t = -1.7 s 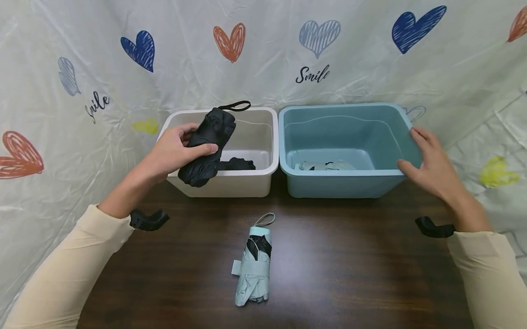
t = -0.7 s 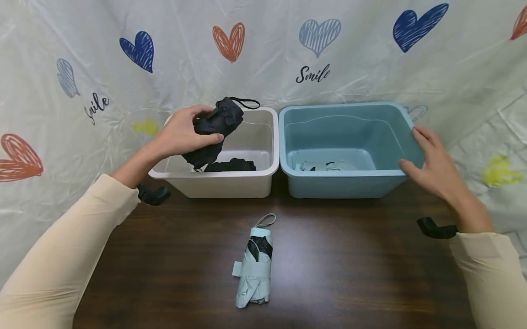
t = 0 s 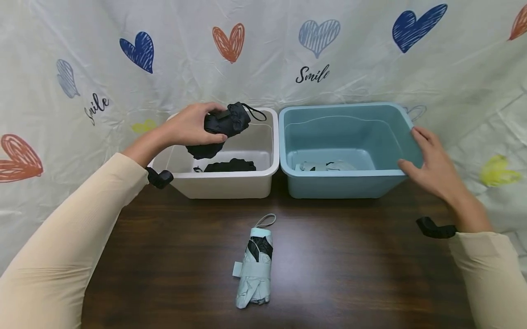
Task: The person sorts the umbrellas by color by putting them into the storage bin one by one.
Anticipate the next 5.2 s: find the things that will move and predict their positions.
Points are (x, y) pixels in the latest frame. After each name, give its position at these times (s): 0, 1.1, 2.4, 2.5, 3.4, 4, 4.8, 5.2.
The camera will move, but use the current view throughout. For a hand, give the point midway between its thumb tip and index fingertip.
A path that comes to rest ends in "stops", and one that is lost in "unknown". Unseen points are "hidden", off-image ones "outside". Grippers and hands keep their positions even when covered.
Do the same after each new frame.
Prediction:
black folded umbrella: (219, 131) (223, 133) (238, 151) stops
left hand: (231, 123) (236, 126) (226, 139) (227, 146) (238, 225) (253, 245) (262, 256) (265, 258)

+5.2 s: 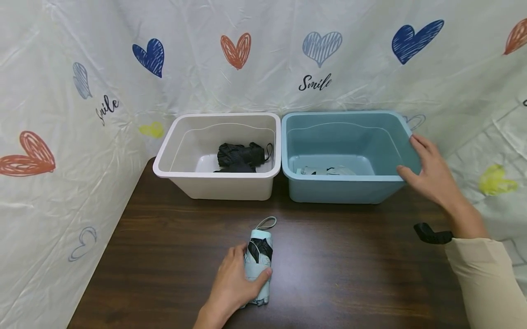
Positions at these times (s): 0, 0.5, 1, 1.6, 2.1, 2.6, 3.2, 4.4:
light blue folded umbrella: (257, 268) (258, 267) (260, 267) (259, 269) (254, 270) (247, 266) (247, 252) (271, 186)
left hand: (265, 258) (268, 261) (268, 262) (267, 265) (263, 264) (257, 257) (257, 243) (285, 178)

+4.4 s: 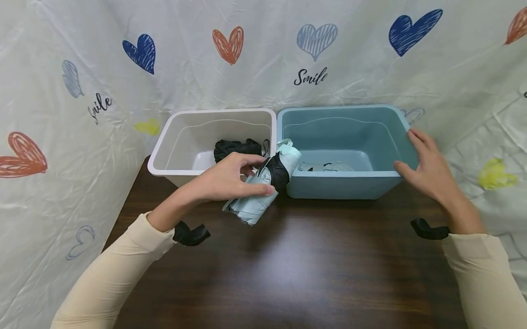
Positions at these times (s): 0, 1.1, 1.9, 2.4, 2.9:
light blue folded umbrella: (264, 184) (300, 132) (317, 124) (321, 121) (318, 152)
left hand: (278, 176) (314, 125) (330, 122) (335, 120) (326, 114)

